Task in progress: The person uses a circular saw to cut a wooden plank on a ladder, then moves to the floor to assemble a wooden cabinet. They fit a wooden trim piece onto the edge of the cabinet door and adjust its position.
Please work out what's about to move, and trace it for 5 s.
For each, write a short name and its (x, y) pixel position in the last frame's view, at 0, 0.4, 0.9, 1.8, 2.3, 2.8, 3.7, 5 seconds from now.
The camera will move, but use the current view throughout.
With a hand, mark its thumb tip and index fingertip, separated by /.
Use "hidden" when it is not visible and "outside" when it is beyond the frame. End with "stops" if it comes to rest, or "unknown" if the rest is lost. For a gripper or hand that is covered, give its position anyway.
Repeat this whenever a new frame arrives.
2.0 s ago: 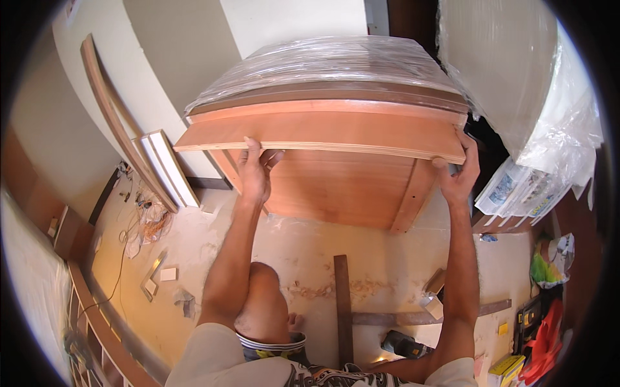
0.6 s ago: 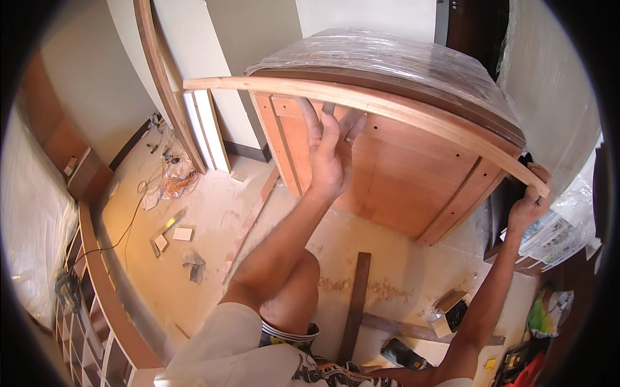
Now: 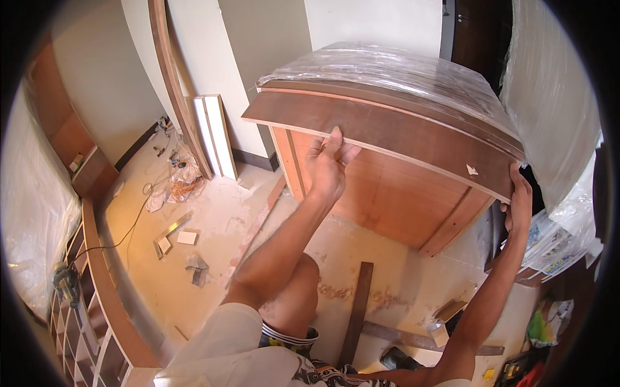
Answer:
long wooden trim plank, dark brown on one face: (376, 128) (380, 137) (421, 144) (432, 148) stops
left hand: (335, 131)/(334, 132) (332, 128)/(326, 128) (325, 126)/(326, 128) (324, 121)/(325, 132) stops
right hand: (514, 161)/(503, 175) (520, 170)/(504, 191) (523, 180)/(516, 180) (493, 197)/(506, 170) (498, 204)/(507, 176) (499, 203)/(508, 173) (491, 197)/(509, 166) (490, 196)/(510, 161)

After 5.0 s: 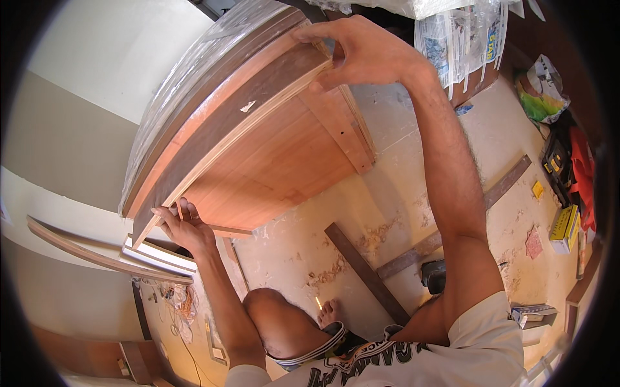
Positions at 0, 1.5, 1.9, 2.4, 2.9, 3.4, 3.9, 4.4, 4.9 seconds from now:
left hand: (154, 209)/(168, 209) (154, 207)/(169, 206) (163, 198)/(178, 198) (219, 158)/(191, 127) (204, 157)/(200, 127) (203, 156)/(198, 129) (205, 154)/(200, 127) (201, 162)/(199, 126) (207, 162)/(204, 127)
right hand: (318, 86)/(300, 33) (318, 88)/(300, 35) (321, 87)/(303, 35) (322, 92)/(308, 42) (320, 92)/(326, 57) (323, 86)/(320, 42) (324, 85)/(320, 43) (337, 89)/(317, 26) (328, 79)/(304, 22)

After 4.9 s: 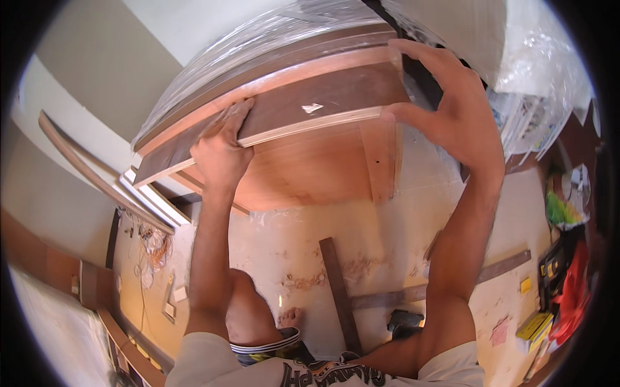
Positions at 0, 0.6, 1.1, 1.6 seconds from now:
long wooden trim plank, dark brown on one face: (257, 118) (227, 133) (215, 133) (187, 77)
left hand: (238, 136)/(250, 102) (251, 129)/(256, 104) (228, 134)/(224, 111) (190, 90)/(184, 64)
right hand: (395, 113)/(396, 47) (333, 113)/(298, 83) (356, 98)/(304, 76) (342, 32)/(280, 11)

